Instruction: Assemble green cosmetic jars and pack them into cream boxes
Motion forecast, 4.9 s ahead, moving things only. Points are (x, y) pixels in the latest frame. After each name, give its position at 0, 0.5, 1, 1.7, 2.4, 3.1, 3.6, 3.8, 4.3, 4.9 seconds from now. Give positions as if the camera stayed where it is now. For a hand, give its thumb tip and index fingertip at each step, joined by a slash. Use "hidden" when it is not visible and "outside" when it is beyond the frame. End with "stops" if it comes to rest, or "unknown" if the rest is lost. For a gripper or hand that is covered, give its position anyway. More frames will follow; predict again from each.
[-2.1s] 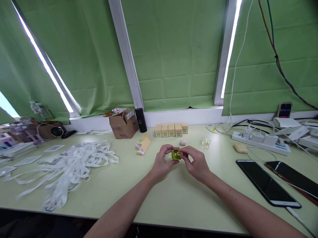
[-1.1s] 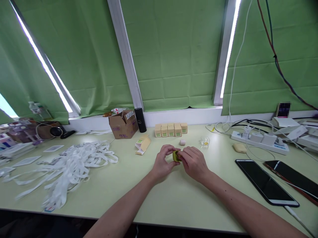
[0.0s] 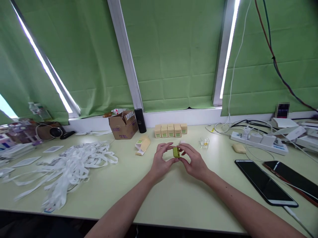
left hand: (177, 158)/(174, 145) (172, 154)/(173, 156) (173, 154)/(173, 157) (172, 153)/(172, 156) (170, 152)/(170, 156) (170, 156)/(171, 147) (174, 157)/(175, 148) stops
right hand: (182, 157)/(176, 148) (181, 157)/(178, 150) (181, 157)/(178, 151) (181, 157)/(178, 150) (181, 156)/(178, 149) (183, 156)/(178, 146) (181, 157)/(175, 154) stops

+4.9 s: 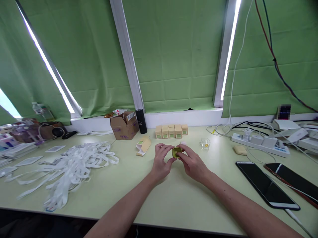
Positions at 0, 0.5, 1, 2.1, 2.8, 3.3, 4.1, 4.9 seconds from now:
green jar shell: (176, 153) (177, 152) (176, 155) (170, 149) (167, 146) (169, 147) (172, 150) (174, 152)
small white inner jar: (183, 143) (183, 143) (183, 143) (183, 144) (183, 143) (182, 147) (178, 150) (178, 152)
left hand: (174, 157)/(175, 149) (175, 155)/(174, 150) (170, 151)/(173, 160) (172, 154)/(166, 144) (166, 145)/(166, 142) (167, 146)/(169, 143) (171, 149)/(171, 146) (174, 152)/(172, 150)
right hand: (182, 157)/(174, 155) (182, 159)/(179, 147) (181, 159)/(176, 149) (187, 148)/(183, 139) (184, 143)/(181, 144) (183, 148)/(182, 145) (178, 150)/(178, 148) (177, 152)/(176, 149)

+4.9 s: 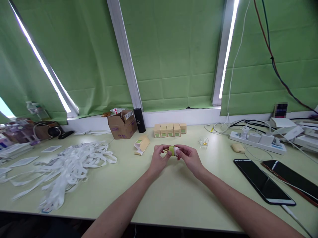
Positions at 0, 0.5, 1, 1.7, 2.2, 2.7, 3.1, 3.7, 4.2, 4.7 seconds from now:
left hand: (172, 150)/(171, 149) (175, 156)/(171, 150) (174, 152)/(172, 144) (174, 152)/(176, 146) (175, 150)/(174, 145) (175, 152)/(172, 146) (175, 151)/(174, 145) (176, 152)/(175, 146) (176, 154)/(174, 146) (179, 154)/(173, 142)

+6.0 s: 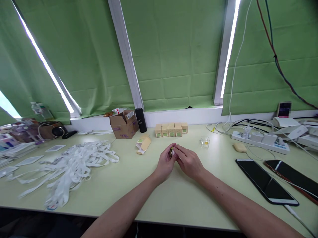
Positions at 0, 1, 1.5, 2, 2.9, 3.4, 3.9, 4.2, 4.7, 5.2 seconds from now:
green jar shell: (171, 152) (174, 151) (175, 151) (168, 144) (163, 142) (164, 141) (171, 145) (173, 146) (174, 149) (175, 149)
small white inner jar: (173, 152) (175, 149) (179, 151) (174, 148) (165, 144) (167, 143) (174, 148) hidden hidden hidden
clear plastic jar casing: (205, 142) (205, 142) (205, 142) (205, 142) (178, 144) (182, 146) (178, 150) stops
left hand: (179, 153)/(176, 144) (169, 146)/(174, 143) (172, 154)/(176, 145) (170, 147)/(167, 142) (164, 142)/(164, 142) (165, 143)/(165, 142) (171, 148)/(170, 144) (174, 149)/(172, 145) (176, 152)/(172, 145) (177, 156)/(172, 143)
right hand: (178, 155)/(171, 149) (179, 154)/(178, 145) (180, 147)/(178, 149) (188, 143)/(188, 143) (179, 155)/(178, 145) (182, 145)/(181, 147) (182, 142)/(177, 155) (181, 144)/(178, 157) stops

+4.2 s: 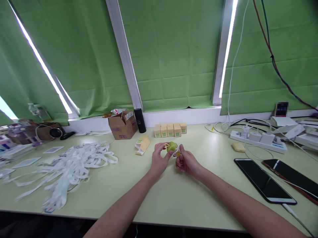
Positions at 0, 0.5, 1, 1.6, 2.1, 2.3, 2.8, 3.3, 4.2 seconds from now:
green jar shell: (171, 147) (172, 149) (174, 149) (174, 147) (173, 150) (175, 148) (179, 146) (174, 150) (173, 154)
clear plastic jar casing: (176, 151) (176, 152) (175, 152) (174, 151) (174, 151) (175, 150) (178, 148) (174, 152) (173, 157)
left hand: (172, 150)/(171, 146) (175, 153)/(171, 146) (176, 156)/(171, 144) (171, 150)/(170, 144) (173, 150)/(171, 148) (169, 148)/(170, 147) (166, 148)/(168, 151) (176, 156)/(173, 146) (170, 158)/(169, 146)
right hand: (180, 144)/(176, 157) (179, 145)/(177, 157) (180, 145)/(176, 158) (177, 152)/(177, 141) (174, 156)/(173, 145) (175, 153)/(175, 143) (184, 145)/(181, 143) (178, 157)/(178, 142) (185, 151)/(183, 143)

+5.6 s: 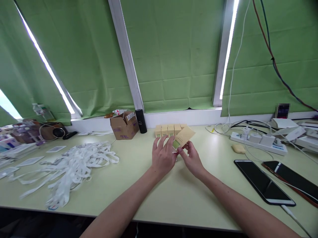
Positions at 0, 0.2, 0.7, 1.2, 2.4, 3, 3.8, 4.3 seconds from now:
cream box with green label: (182, 139) (182, 141) (175, 152) (175, 151) (176, 145) (172, 147) (174, 147) (176, 147)
left hand: (176, 150)/(176, 138) (177, 154)/(175, 140) (169, 153)/(170, 145) (170, 154)/(169, 145) (172, 155)/(173, 147) (171, 151)/(170, 143) (173, 152)/(171, 145) (177, 162)/(172, 141)
right hand: (178, 147)/(180, 141) (181, 146)/(183, 141) (183, 156)/(178, 151) (180, 159)/(179, 145) (182, 148)/(177, 144) (179, 153)/(176, 144) (179, 151)/(176, 144) (180, 149)/(179, 142)

